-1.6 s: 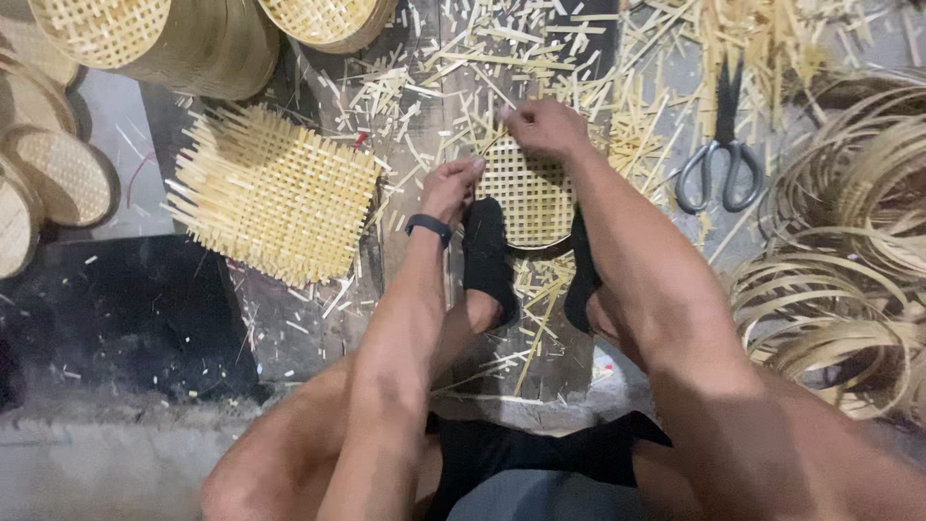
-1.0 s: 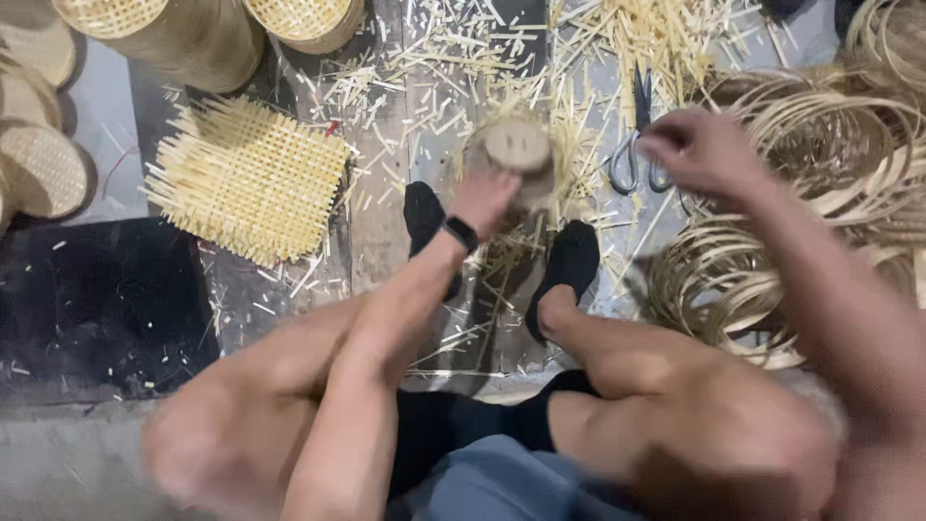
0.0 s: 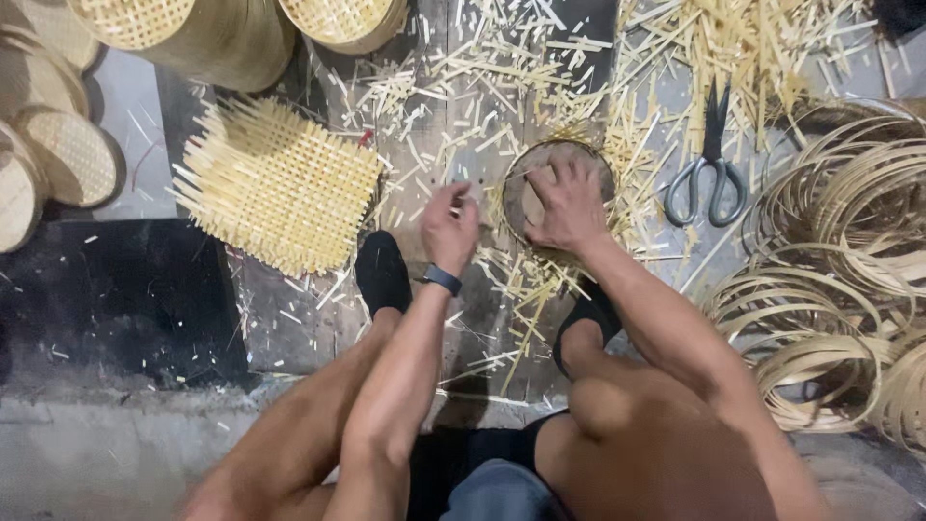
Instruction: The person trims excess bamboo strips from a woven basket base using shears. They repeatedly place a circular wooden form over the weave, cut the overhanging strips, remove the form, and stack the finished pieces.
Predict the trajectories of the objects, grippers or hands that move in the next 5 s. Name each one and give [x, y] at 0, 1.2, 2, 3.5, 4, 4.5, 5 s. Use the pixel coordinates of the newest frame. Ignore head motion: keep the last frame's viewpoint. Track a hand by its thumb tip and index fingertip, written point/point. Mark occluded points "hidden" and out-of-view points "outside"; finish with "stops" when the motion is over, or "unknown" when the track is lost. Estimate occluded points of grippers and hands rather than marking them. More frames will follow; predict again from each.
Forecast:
large metal shears: [710, 159] [588, 223] [615, 193] [610, 184] [600, 195] [593, 185] [586, 190]
round wooden form: [557, 192] [528, 194] [531, 199] [527, 210] stops
round woven bamboo basket base: [557, 195] [529, 194] [532, 198] [528, 209] stops
left hand: [468, 199]/[466, 183] [552, 226]/[529, 162] [557, 227]/[533, 163] [562, 233]/[538, 172] [554, 246]/[542, 180] [553, 246]/[532, 179] [539, 253]/[541, 181]
right hand: [525, 221]/[527, 171] [576, 242]/[583, 247] [632, 214]/[654, 202] [620, 208]/[651, 189] [613, 219]/[640, 198] [607, 205]/[630, 184] [613, 209]/[630, 197]

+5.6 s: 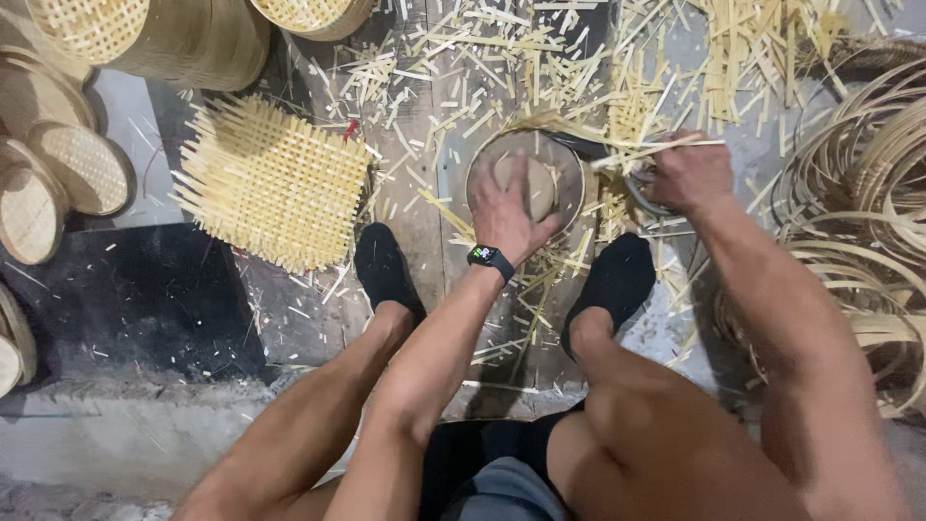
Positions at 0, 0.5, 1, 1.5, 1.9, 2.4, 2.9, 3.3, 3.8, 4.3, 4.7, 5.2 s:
large metal shears: [608, 153] [616, 157] [619, 164] [635, 139] [712, 125] stops
round wooden form: [525, 184] [530, 189] [531, 197] [530, 202] [538, 197] [545, 201] [545, 203] [545, 195] [539, 180] [567, 178] [568, 189] [646, 196]
round woven bamboo basket base: [525, 184] [530, 189] [531, 197] [530, 202] [538, 197] [545, 199] [545, 201] [546, 197] [539, 182] [545, 175] [529, 170] [495, 166]
left hand: [547, 226]/[526, 154] [554, 224]/[541, 155] [540, 240]/[560, 175] [536, 240]/[564, 187] [519, 152]/[503, 127] [534, 150]/[528, 142] [493, 197]/[490, 197] [490, 195]/[488, 198] [511, 222]/[511, 228] [543, 217]/[529, 168] [490, 173]/[493, 152] [498, 170]/[479, 156]
right hand: [637, 178]/[667, 162] [647, 185]/[670, 164] [653, 181]/[666, 161] [651, 158]/[660, 156] [684, 170]/[713, 148] [593, 189]/[599, 190] [599, 214]/[603, 210] [605, 210]/[604, 208] [580, 215]/[587, 219] [556, 197]/[590, 168] [588, 185]/[568, 178] [679, 203]/[655, 183]

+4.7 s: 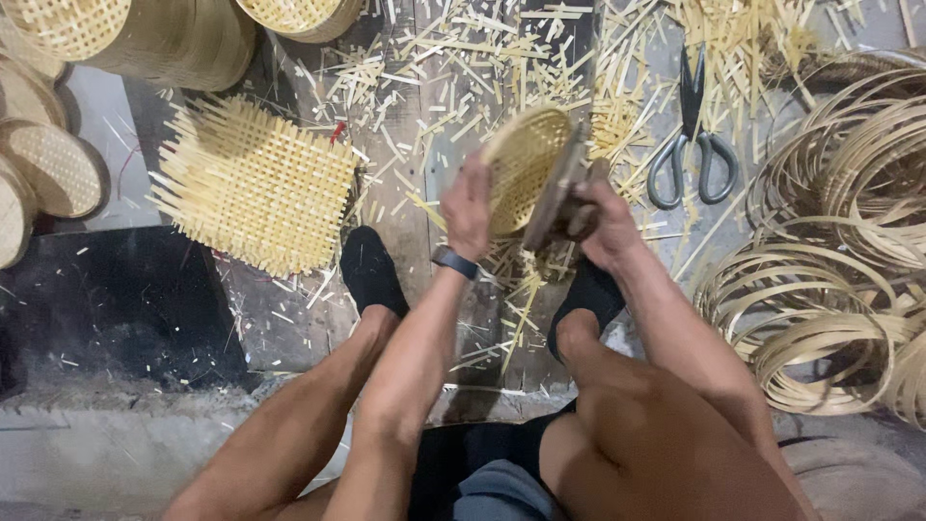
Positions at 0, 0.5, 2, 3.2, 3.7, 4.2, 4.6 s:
round wooden form: [560, 188] [636, 195] [546, 179] hidden hidden hidden hidden
round woven bamboo basket base: [521, 169] [486, 167] outside stops
square woven bamboo mat: [259, 185] [259, 185] [259, 185] [498, 162] [516, 167] [517, 157] [527, 162]
left hand: [481, 173]/[483, 152] [488, 171]/[469, 157] [451, 104]/[449, 96] [487, 235]/[498, 204] [464, 189]/[450, 177] [455, 191]/[442, 178] [434, 171]/[419, 161]
right hand: [579, 185]/[559, 178] [668, 202]/[643, 183] [608, 178]/[570, 172] [593, 168]/[580, 166] [563, 179]/[581, 175] [592, 172]/[617, 155] outside

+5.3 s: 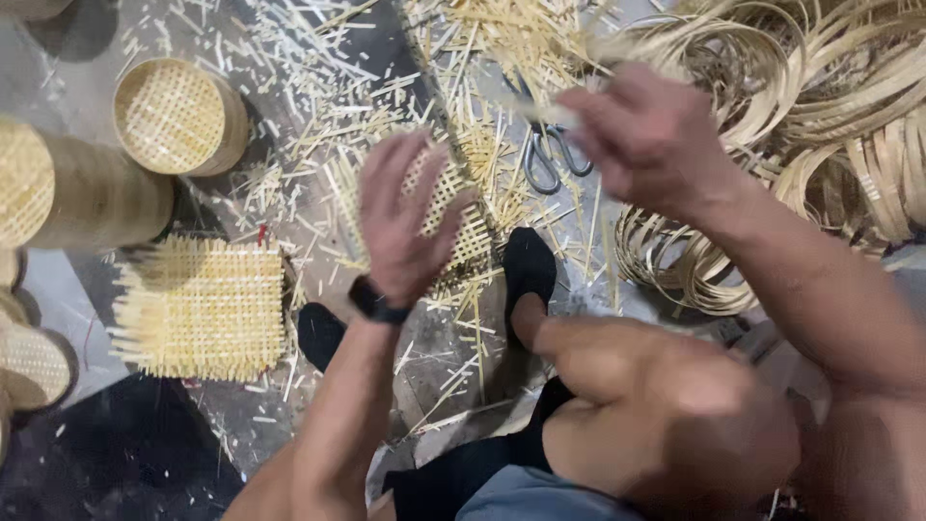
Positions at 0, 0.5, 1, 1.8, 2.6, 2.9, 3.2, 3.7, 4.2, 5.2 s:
square woven bamboo mat: [412, 210] [412, 210] [412, 210] [412, 210] [412, 210] [412, 210] [412, 210] [412, 210] [412, 210] [425, 194]
thin bamboo hoop: [593, 80] [462, 271] [440, 264] [414, 232] [401, 199] [419, 208] [420, 211] [425, 213] stops
left hand: [454, 191]/[433, 156] [322, 172]/[402, 207] [330, 204]/[368, 215] [331, 191]/[339, 217] [330, 208]/[343, 210] [365, 226]/[362, 224] [372, 232]/[365, 228] [378, 231]/[370, 229] [380, 230]/[374, 229] [392, 175]/[389, 168]
right hand: [592, 126]/[582, 112] [391, 235]/[403, 213] [387, 198]/[401, 176] [445, 159]/[471, 182] [456, 180]/[455, 165] [463, 177]/[462, 166] [463, 183]/[466, 173] [467, 185]/[471, 177] [468, 185]/[472, 175] [422, 273]/[404, 233]

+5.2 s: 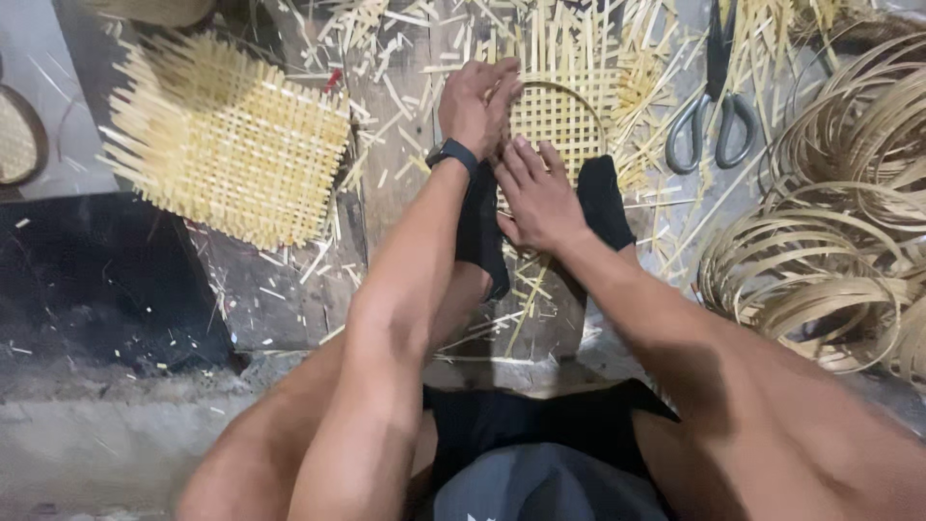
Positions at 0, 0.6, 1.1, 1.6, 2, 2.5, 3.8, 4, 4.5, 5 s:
large metal shears: [715, 95] [715, 95] [715, 95] [715, 95] [715, 95] [715, 95] [706, 116] [689, 152] [654, 127] [658, 128]
round wooden form: hidden hidden hidden hidden hidden [549, 165] [548, 137] [555, 138] [560, 138] [565, 144]
square woven bamboo mat: [547, 123] [531, 152] [530, 156] [528, 154] [609, 94] [550, 169] [549, 137] [556, 138] [561, 138] [567, 144]
thin bamboo hoop: [547, 145] [532, 157] [532, 156] [531, 157] [608, 97] hidden hidden hidden hidden hidden
left hand: [519, 81]/[516, 70] [514, 93]/[506, 79] [475, 135]/[465, 130] [478, 146]/[477, 139] [557, 141]/[560, 112] [471, 205]/[473, 194] [572, 179]/[537, 99] [572, 188]/[543, 103] [573, 187]/[562, 110] [559, 197]/[581, 118]
right hand: [504, 216]/[501, 162] [548, 81]/[546, 104] [477, 104]/[507, 103] [544, 55]/[551, 52] [891, 154]/[904, 143] [528, 197]/[537, 120] [674, 173]/[685, 158] [661, 178]/[685, 173] [660, 147]/[686, 136] [657, 152]/[692, 128]

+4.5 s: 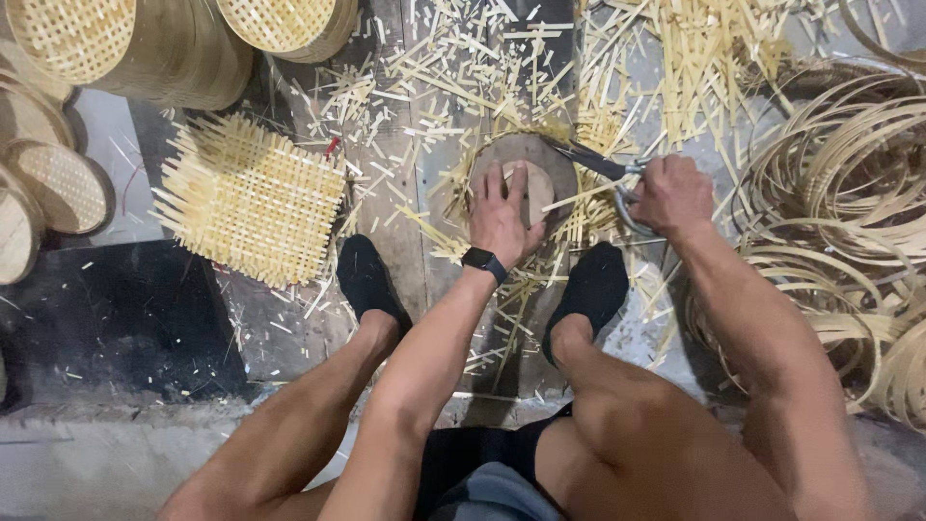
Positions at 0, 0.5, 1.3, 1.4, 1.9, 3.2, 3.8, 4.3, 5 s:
large metal shears: [613, 171] [617, 171] [599, 165] [602, 165] [617, 169] [597, 176] [580, 170] [572, 170] [591, 173]
round wooden form: [521, 185] [527, 190] [518, 193] [523, 191] [524, 192] [516, 207] [511, 202] stops
square woven bamboo mat: [521, 185] [527, 190] [518, 193] [523, 191] [524, 192] [516, 207] [511, 202] stops
left hand: [538, 227]/[519, 161] [527, 236]/[537, 167] [537, 225]/[512, 169] [544, 221]/[502, 168] [541, 222]/[510, 166] [531, 244]/[527, 172] [541, 232]/[509, 170] [525, 255]/[530, 183] [527, 252]/[529, 184]
right hand: [629, 187]/[655, 176] [627, 191]/[659, 168] [623, 184]/[646, 170] [627, 187]/[648, 172] [633, 193]/[660, 191] [624, 191]/[645, 173] [600, 196]/[629, 171] [590, 192]/[621, 166] [615, 188]/[638, 176]

